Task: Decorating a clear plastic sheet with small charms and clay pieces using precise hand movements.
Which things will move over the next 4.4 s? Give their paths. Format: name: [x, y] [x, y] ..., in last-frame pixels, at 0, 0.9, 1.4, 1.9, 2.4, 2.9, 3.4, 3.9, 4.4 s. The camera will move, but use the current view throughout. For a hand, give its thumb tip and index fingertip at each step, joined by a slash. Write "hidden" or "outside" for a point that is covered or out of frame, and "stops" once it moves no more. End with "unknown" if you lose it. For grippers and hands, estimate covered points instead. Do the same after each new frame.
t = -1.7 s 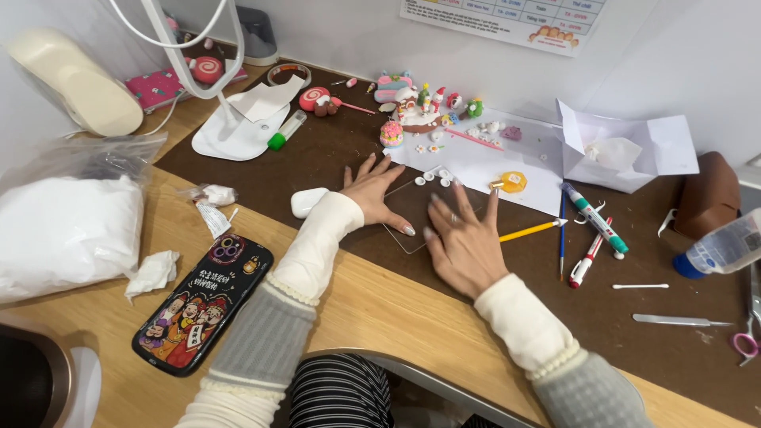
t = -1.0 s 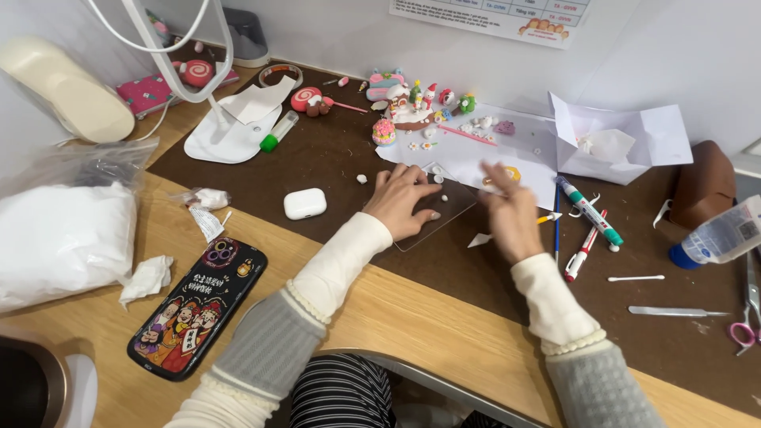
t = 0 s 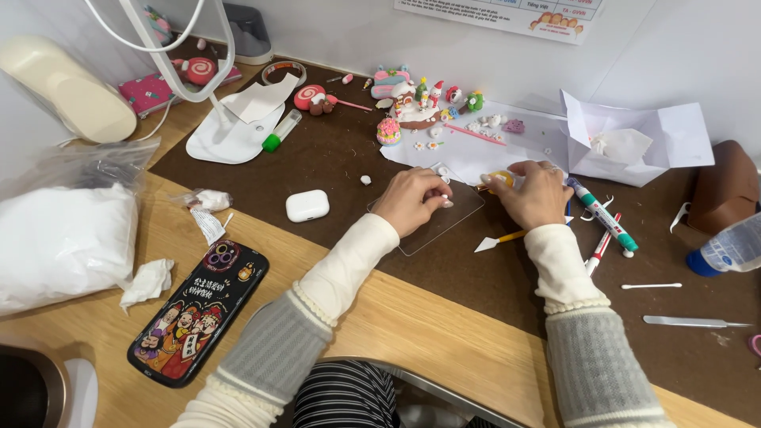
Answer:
small yellow bottle with gold cap: [499, 181] [492, 164] [444, 189] [468, 183] [455, 178] [437, 185] [430, 187] [425, 185] [424, 185]
small round white clay piece: [447, 201] [440, 205] [446, 213] [452, 221] [428, 202] stops
left hand: [447, 203]/[449, 195] [440, 206]/[443, 200] [432, 210]/[437, 187] [446, 226]/[450, 201] [425, 202]/[426, 198] [425, 206]/[426, 196] [419, 198]/[423, 194] [408, 187]/[415, 185] [406, 189]/[414, 187]
right hand: [489, 182]/[511, 176] [484, 178]/[493, 146] [445, 191]/[438, 170] [470, 190]/[464, 163] [457, 184]/[454, 159] [439, 189]/[432, 168] [434, 191]/[425, 172] [429, 189]/[420, 170] [427, 189]/[418, 171]

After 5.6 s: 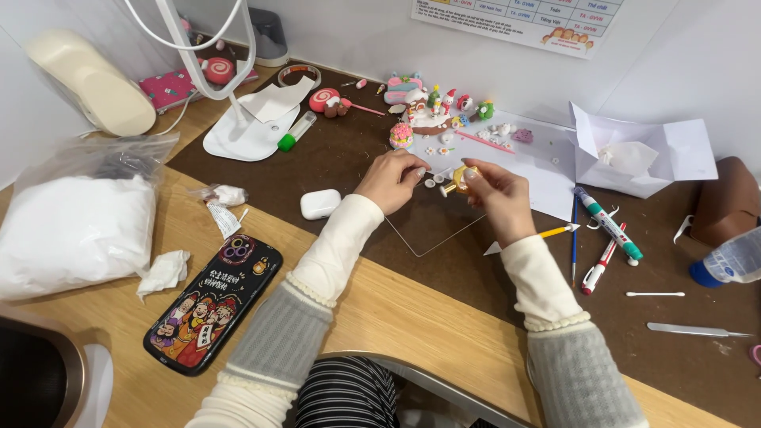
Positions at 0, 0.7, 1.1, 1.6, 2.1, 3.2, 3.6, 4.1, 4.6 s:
small yellow bottle with gold cap: [461, 180] [451, 189] [483, 171] [467, 176] [460, 179] [478, 176] [507, 168] [528, 186] [533, 188]
small round white clay piece: [444, 191] [444, 203] [488, 175] [448, 186] [442, 189] [439, 199] stops
small white clay lump: [378, 180] [378, 180] [378, 180] [378, 180] [378, 180] [378, 180] [378, 180] [395, 169] [439, 180]
left hand: [423, 171]/[428, 169] [422, 173]/[427, 170] [423, 171]/[427, 168] [427, 166]/[433, 166] [437, 180]/[439, 165] [421, 185]/[426, 176] [372, 171]/[376, 164] [396, 171]/[399, 163] [442, 170]/[438, 183]
right hand: [465, 173]/[465, 164] [449, 187]/[447, 170] [492, 170]/[472, 163] [471, 170]/[470, 157] [464, 176]/[468, 162] [483, 170]/[491, 161] [515, 161]/[525, 155] [528, 183]/[543, 164] [441, 190]/[443, 176]

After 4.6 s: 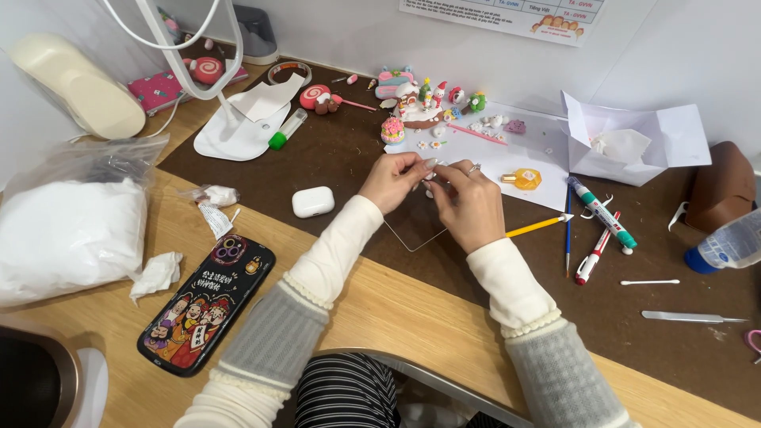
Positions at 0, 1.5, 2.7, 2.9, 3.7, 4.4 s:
left hand: [433, 164]/[430, 177] [415, 190]/[417, 191] [415, 198]/[413, 202] [415, 198]/[414, 202] [414, 198]/[412, 201] [408, 188]/[408, 191]
right hand: [432, 185]/[433, 170] [465, 211]/[455, 201] [425, 235]/[439, 210] [439, 224]/[453, 206] [411, 242]/[414, 218] [419, 255]/[416, 229]

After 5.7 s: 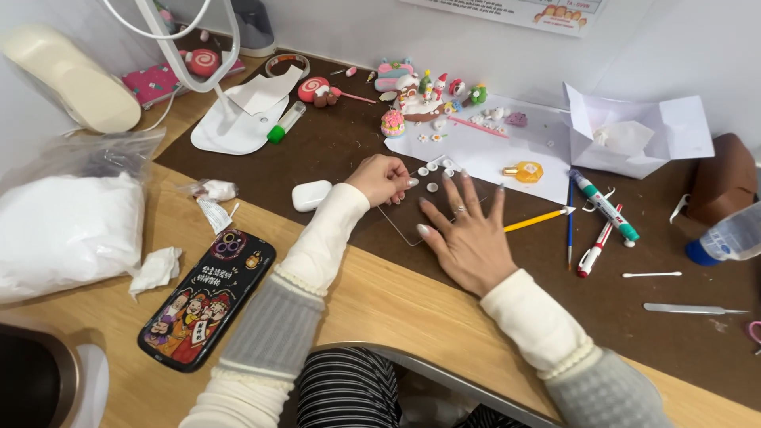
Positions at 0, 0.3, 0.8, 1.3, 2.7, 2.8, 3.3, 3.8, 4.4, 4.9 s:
small yellow bottle with gold cap: [526, 171] [526, 171] [526, 171] [526, 171] [526, 171] [526, 171] [518, 172] [489, 180] [465, 180] [462, 184]
small round white clay piece: hidden hidden hidden hidden [458, 178] [457, 181] [452, 200] [458, 209] [451, 201] [453, 204]
left hand: [409, 184]/[407, 188] [409, 184]/[407, 189] [408, 185]/[407, 189] [404, 175]/[409, 187] [457, 174]/[461, 176] [454, 182]/[456, 179] [453, 205]/[450, 196] [450, 208]/[454, 192] [447, 202]/[449, 198] [445, 204]/[446, 197]
right hand: [417, 231]/[419, 206] [416, 232]/[421, 206] [414, 232]/[424, 205] [414, 233]/[418, 212] [471, 184]/[485, 158] [511, 170]/[530, 139] [516, 176]/[539, 174] [497, 179]/[496, 168] [469, 186]/[473, 174] [467, 188]/[469, 176]

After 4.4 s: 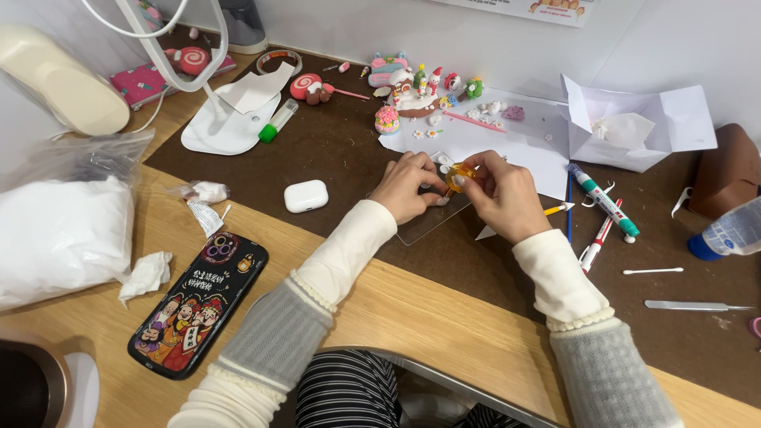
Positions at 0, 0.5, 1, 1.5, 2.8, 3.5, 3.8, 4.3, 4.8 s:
small yellow bottle with gold cap: [459, 177] [456, 181] [451, 184] [450, 184] [469, 172] [466, 161] [474, 154] [465, 158] [510, 146]
small round white clay piece: [446, 199] [447, 202] [447, 202] [447, 202] [457, 170] [453, 174] [447, 160] [442, 169] [437, 170]
left hand: [442, 200]/[444, 195] [440, 201]/[441, 194] [428, 187]/[433, 184] [422, 186]/[429, 182] [450, 161]/[453, 178] [447, 161]/[453, 173] [436, 145]/[448, 146] [442, 156]/[448, 153] [439, 160]/[445, 158]
right hand: [464, 183]/[467, 171] [461, 185]/[464, 173] [457, 187]/[457, 173] [453, 190]/[452, 175] [479, 166]/[467, 166] [479, 160]/[473, 159] [479, 153]/[490, 136] [467, 162]/[478, 142] [520, 144]/[525, 135]

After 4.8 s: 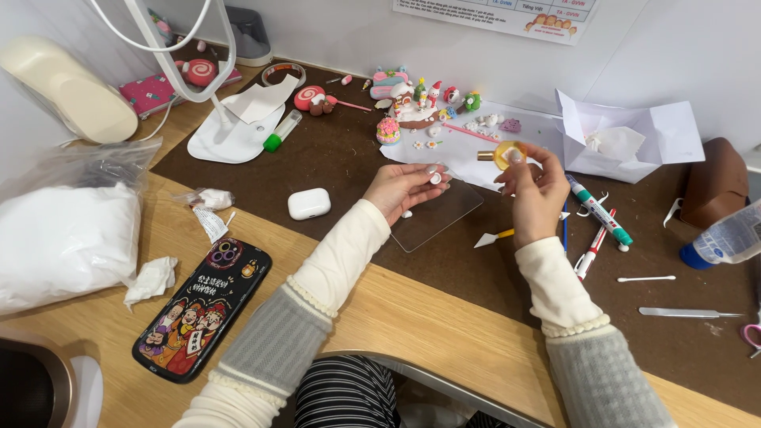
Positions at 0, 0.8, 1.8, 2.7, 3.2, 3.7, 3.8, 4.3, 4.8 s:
small yellow bottle with gold cap: [505, 156] [505, 164] [494, 174] stops
small round white clay piece: [435, 178] [446, 190] hidden [442, 189] stops
left hand: [437, 169]/[443, 167] [445, 188]/[452, 181] [436, 200]/[444, 183] [441, 194]/[440, 177] stops
right hand: [515, 154]/[519, 145] [510, 161]/[515, 157] [445, 210]/[452, 182] unknown

